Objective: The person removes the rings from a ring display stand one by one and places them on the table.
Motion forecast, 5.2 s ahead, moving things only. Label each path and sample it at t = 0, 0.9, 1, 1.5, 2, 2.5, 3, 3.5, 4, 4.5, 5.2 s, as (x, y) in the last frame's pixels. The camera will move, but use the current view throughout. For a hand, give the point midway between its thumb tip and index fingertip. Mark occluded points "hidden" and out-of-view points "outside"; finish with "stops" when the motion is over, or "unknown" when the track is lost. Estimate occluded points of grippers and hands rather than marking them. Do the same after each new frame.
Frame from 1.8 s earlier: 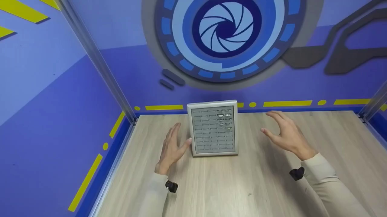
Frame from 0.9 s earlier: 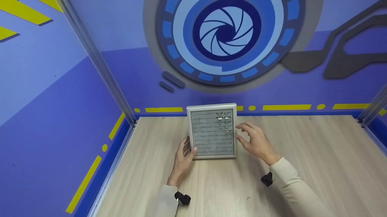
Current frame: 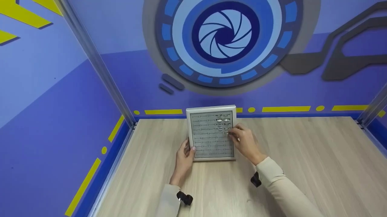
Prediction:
gold ring: (227, 133) (227, 134) (226, 134) (226, 135) (227, 135) (234, 137) (240, 140) (244, 143) (247, 147) (248, 153) (249, 155)
right hand: (231, 135) (228, 137) (228, 136) (228, 137) (230, 138) (238, 140) (244, 145) (247, 149) (251, 152) (253, 156) (253, 158)

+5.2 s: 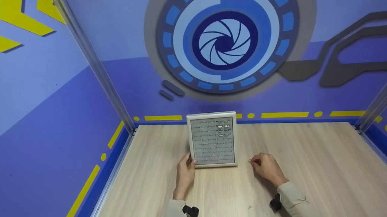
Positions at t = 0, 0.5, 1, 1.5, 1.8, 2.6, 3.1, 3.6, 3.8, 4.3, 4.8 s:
thin silver ring: (227, 134) (227, 134) (227, 134) (227, 134) (227, 134) (227, 134) (227, 134) (227, 135) (228, 136) (237, 140) (245, 145)
right hand: (254, 164) (252, 162) (244, 148) (236, 140) (231, 139) (229, 137) (230, 136) (231, 138) (233, 140) (240, 142) (248, 148)

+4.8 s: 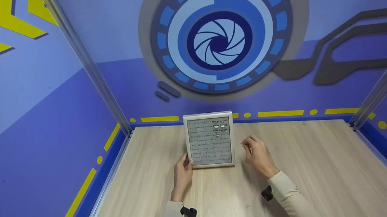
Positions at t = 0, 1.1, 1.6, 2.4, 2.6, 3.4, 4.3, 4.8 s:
thin silver ring: (241, 144) (254, 160) (254, 160) hidden hidden hidden hidden hidden
right hand: (245, 147) (258, 161) (257, 163) (242, 145) (237, 137) (226, 132) (228, 133) (230, 134)

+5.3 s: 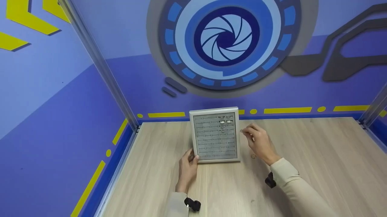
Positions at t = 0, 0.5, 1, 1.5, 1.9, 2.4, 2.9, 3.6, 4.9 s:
patterned silver ring: (241, 131) (249, 136) (259, 139) (264, 144) (268, 147) (268, 152) (269, 157) (268, 157) hidden
left hand: (198, 154) (198, 154) (198, 153) (198, 153) (198, 152) (197, 149) (197, 143) stops
right hand: (246, 135) (253, 140) (263, 143) (267, 148) (270, 152) (271, 157) (271, 160) (271, 159) (239, 126)

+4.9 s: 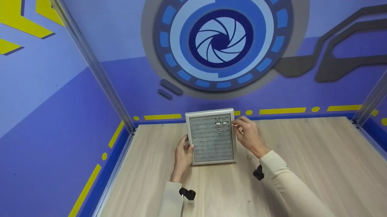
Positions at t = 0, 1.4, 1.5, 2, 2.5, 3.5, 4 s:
wide silver ring: (226, 122) (224, 122) (225, 122) (225, 123) (226, 123) (244, 131) (248, 140)
right hand: (234, 127) (227, 124) (228, 124) (228, 124) (229, 124) (247, 136) (251, 144)

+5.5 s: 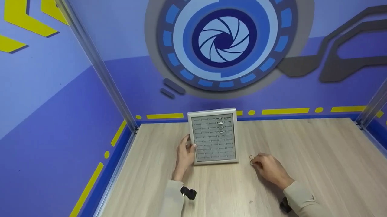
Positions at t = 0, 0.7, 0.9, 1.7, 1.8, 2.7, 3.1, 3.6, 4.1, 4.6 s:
right hand: (254, 166) (255, 167) (255, 167) (249, 151) (247, 148) (233, 131) (230, 124) (228, 121) stops

